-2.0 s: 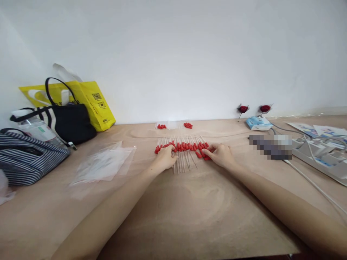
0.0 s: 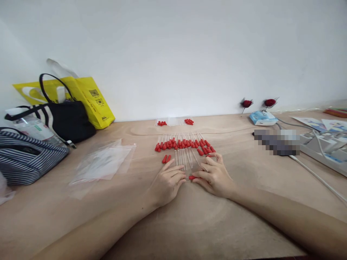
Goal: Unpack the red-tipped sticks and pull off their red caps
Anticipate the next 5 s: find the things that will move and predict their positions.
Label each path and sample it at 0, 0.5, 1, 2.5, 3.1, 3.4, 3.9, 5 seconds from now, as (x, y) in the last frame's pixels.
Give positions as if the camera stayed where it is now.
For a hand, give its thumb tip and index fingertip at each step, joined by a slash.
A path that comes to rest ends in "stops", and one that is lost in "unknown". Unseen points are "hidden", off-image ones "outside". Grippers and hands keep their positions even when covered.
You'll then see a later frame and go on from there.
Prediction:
red cap: (191, 178) (193, 178) (199, 173) (210, 156) stops
clear stick: (184, 178) (185, 179) (177, 174) (173, 157) hidden hidden hidden hidden
red cap: hidden hidden hidden (204, 142) (200, 161) (191, 175) (191, 177) (209, 144)
clear stick: hidden hidden hidden hidden (191, 157) (184, 175) (183, 177) (173, 156)
left hand: (184, 179)/(187, 180) (184, 179)/(188, 180) (180, 177)/(184, 177) (173, 152)/(172, 153) (171, 169)/(173, 159) (184, 178)/(188, 174) (184, 177)/(188, 179) (175, 154)/(173, 150)
right hand: (194, 179)/(193, 177) (195, 179)/(195, 180) (203, 174)/(201, 174) (203, 142)/(208, 144) (201, 159)/(203, 160) (193, 175)/(194, 175) (193, 176)/(194, 176) (207, 141)/(211, 145)

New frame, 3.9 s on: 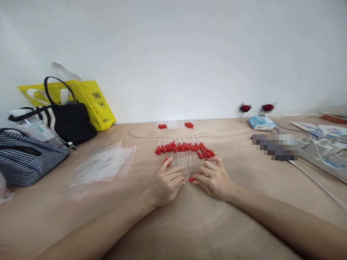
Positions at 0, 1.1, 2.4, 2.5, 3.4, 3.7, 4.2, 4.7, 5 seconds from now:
red cap: (191, 180) (209, 147) hidden hidden hidden hidden hidden hidden hidden
clear stick: (183, 181) (174, 159) hidden hidden hidden hidden hidden hidden hidden
red cap: hidden hidden (200, 174) (201, 173) (191, 178) (192, 178) (215, 141) (211, 146) hidden
clear stick: hidden hidden (185, 169) (186, 168) (183, 180) (183, 179) (165, 151) (172, 159) hidden
left hand: (184, 180)/(188, 183) (175, 157)/(174, 153) (176, 174)/(178, 164) (176, 173)/(175, 163) (182, 180)/(185, 181) (179, 178)/(182, 179) (166, 153)/(168, 155) (174, 156)/(174, 156) (176, 157)/(175, 155)
right hand: (193, 179)/(194, 180) (207, 144)/(211, 149) (199, 174)/(198, 176) (200, 172)/(197, 173) (194, 180)/(194, 181) (198, 178)/(197, 179) (213, 144)/(214, 146) (209, 143)/(213, 149) (208, 144)/(212, 149)

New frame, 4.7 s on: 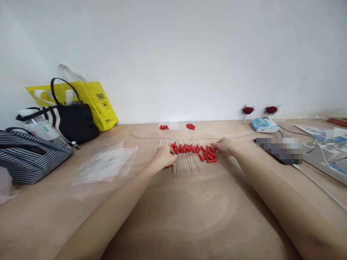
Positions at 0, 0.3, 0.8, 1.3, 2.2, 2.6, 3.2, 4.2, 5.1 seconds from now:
red cap: hidden hidden (199, 148) (200, 146) (191, 177) (191, 180) (208, 145) (207, 145) hidden
clear stick: hidden hidden hidden (195, 138) (183, 178) (183, 179) (164, 152) (175, 161) hidden
left hand: (176, 157)/(175, 157) (178, 158)/(177, 156) (170, 161)/(171, 161) (168, 163)/(169, 160) (184, 179)/(187, 177) (180, 179)/(182, 181) (164, 155)/(167, 155) (177, 159)/(177, 157) (170, 164)/(170, 163)
right hand: (211, 145)/(214, 151) (210, 146)/(214, 150) (200, 146)/(203, 147) (198, 143)/(201, 149) (191, 180)/(189, 177) (195, 180)/(195, 181) (209, 147)/(210, 147) (207, 144)/(207, 147) (199, 136)/(202, 141)

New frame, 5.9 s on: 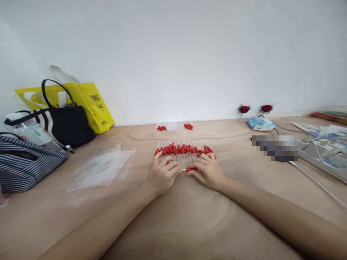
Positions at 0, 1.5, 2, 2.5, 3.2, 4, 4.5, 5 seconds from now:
red cap: (190, 169) (206, 138) (199, 143) hidden hidden hidden hidden hidden
clear stick: (182, 170) (175, 155) (175, 162) hidden hidden hidden hidden hidden
red cap: hidden hidden hidden (195, 149) (194, 169) (191, 175) (208, 144) (201, 146)
clear stick: hidden hidden hidden hidden (184, 170) (183, 175) (172, 151) (175, 163)
left hand: (181, 170)/(183, 170) (176, 155)/(178, 155) (179, 160)/(176, 155) (174, 159)/(173, 157) (181, 171)/(186, 163) (178, 172)/(181, 175) (172, 155)/(175, 155) (177, 162)/(176, 156)
right hand: (188, 173)/(191, 171) (203, 136)/(205, 142) (196, 144)/(201, 146) (194, 146)/(198, 148) (193, 170)/(196, 171) (193, 176)/(191, 176) (207, 143)/(206, 144) (199, 144)/(202, 144)

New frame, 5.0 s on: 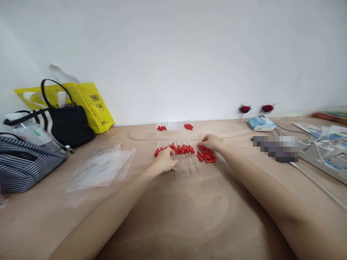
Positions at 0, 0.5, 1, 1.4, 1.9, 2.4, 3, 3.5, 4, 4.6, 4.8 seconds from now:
red cap: hidden (191, 149) (194, 145) (193, 169) (191, 171) (189, 175) (200, 155) (200, 147) hidden hidden hidden
clear stick: hidden hidden (191, 140) (182, 169) (184, 172) (182, 175) (176, 169) (193, 171) (191, 168) hidden hidden
red cap: hidden hidden hidden hidden hidden hidden (192, 150) (192, 150) (192, 150) (195, 145) (200, 157)
clear stick: hidden hidden hidden hidden hidden hidden hidden hidden hidden (191, 138) (189, 152)
left hand: (177, 163)/(176, 156) (176, 160)/(173, 160) (171, 163)/(170, 165) (179, 169)/(180, 162) (182, 172)/(185, 170) (182, 174)/(181, 176) (175, 169)/(179, 169) (191, 161)/(193, 161) (190, 158)/(188, 155) (175, 175)/(178, 170) (174, 175)/(177, 164)
right hand: (199, 144)/(202, 145) (189, 148)/(195, 152) (196, 146)/(199, 152) (199, 170)/(200, 171) (191, 174)/(190, 172) (193, 177)/(192, 177) (201, 157)/(201, 158) (198, 146)/(202, 147) (191, 147)/(195, 148) (194, 143)/(196, 146) (200, 157)/(200, 158)

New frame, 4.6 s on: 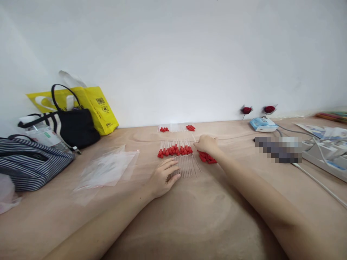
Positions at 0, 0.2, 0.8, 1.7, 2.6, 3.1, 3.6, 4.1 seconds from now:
red cap: (197, 145) (202, 157) (193, 175) (212, 147) (208, 145) hidden hidden hidden
clear stick: (194, 139) (191, 152) (185, 175) (177, 154) (194, 162) hidden hidden hidden
clear stick with red cap: hidden hidden hidden hidden hidden (190, 148) (189, 149) (196, 142)
left hand: (179, 175)/(181, 169) (177, 174)/(180, 164) (183, 176)/(188, 173) (175, 157)/(179, 158) (202, 167)/(197, 157) (198, 179)/(194, 168) (185, 181)/(185, 176) (182, 177)/(184, 171)
right hand: (197, 144)/(198, 146) (202, 158)/(202, 159) (193, 176)/(190, 172) (211, 147)/(210, 148) (206, 143)/(209, 147) (189, 146)/(195, 149) (187, 151)/(194, 152) (200, 147)/(201, 150)

